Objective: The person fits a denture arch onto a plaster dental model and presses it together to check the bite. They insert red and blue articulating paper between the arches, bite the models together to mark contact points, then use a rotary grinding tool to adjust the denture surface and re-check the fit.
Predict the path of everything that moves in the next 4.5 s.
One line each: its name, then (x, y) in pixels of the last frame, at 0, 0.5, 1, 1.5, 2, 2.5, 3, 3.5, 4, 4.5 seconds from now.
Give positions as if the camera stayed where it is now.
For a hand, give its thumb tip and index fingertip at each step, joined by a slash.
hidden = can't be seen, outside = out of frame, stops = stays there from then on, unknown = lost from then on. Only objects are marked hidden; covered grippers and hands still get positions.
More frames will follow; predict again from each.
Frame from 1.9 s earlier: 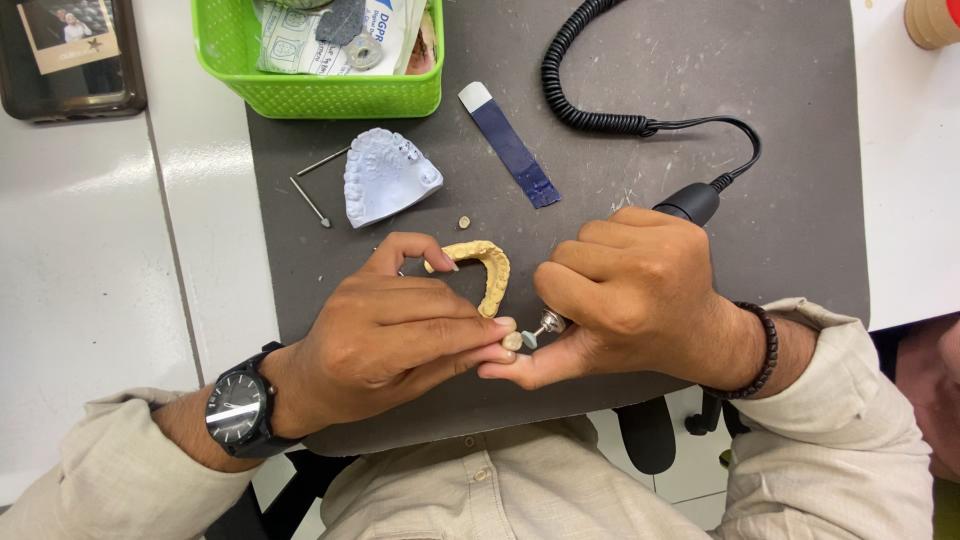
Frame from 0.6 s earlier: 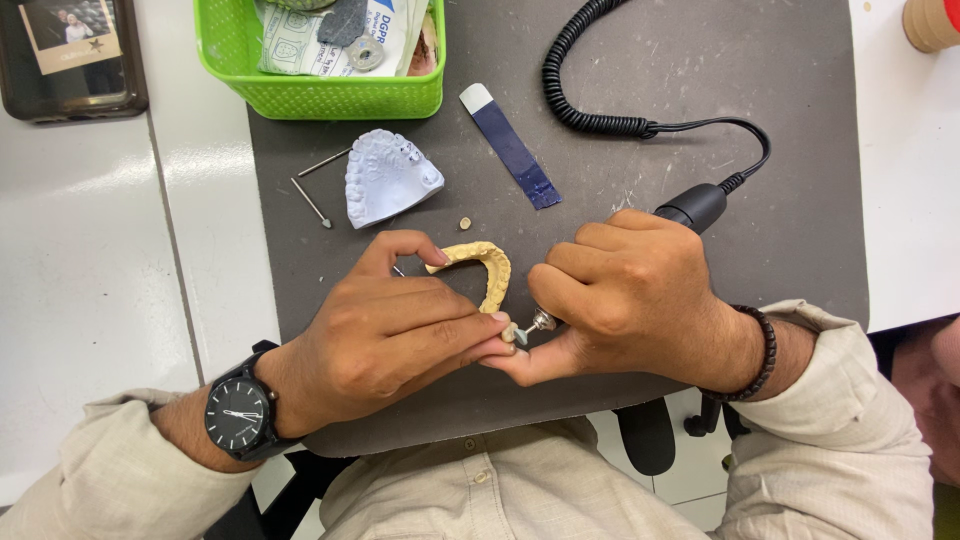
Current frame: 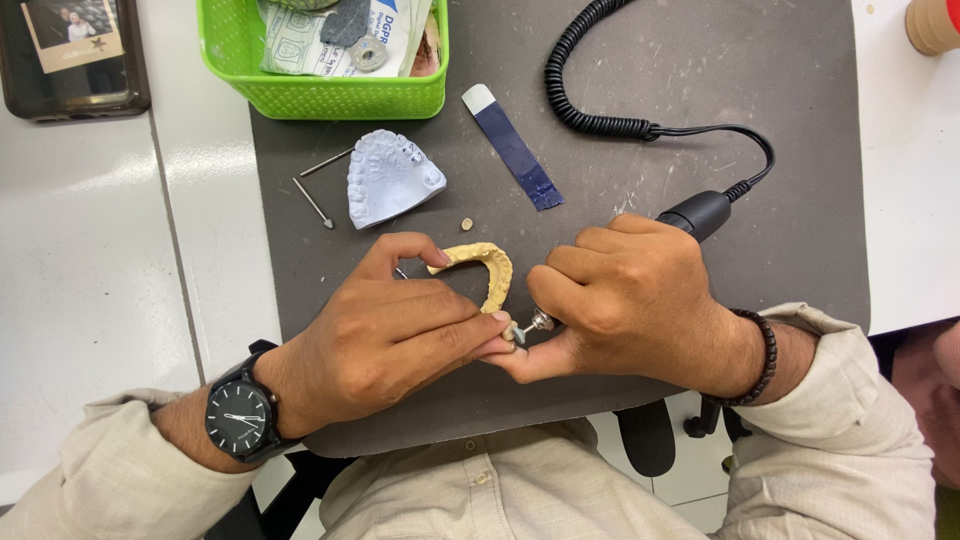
black rotary grinding handpiece: (627, 261) (627, 262) (652, 185) (633, 161) (643, 175) stops
small ivory dental crown: (509, 332) (510, 331) (488, 291) (455, 244) (489, 269) hidden hidden hidden hidden hidden
left hand: (495, 362)/(502, 329) (498, 362)/(502, 331) (481, 309)/(487, 276) (452, 260)/(442, 241) (473, 280)/(481, 263) (430, 240)/(433, 200) (441, 251)/(446, 241) (457, 278)/(456, 261) (448, 315)/(469, 284) (442, 327)/(478, 286)
right hand: (481, 352)/(593, 312) (482, 354)/(588, 314) (576, 195)/(587, 169) (572, 156)/(578, 115) (492, 294)/(496, 255) (507, 241)/(495, 225) (485, 260)/(478, 224) (477, 261)/(473, 223) (503, 254)/(493, 233) (491, 260)/(456, 235)

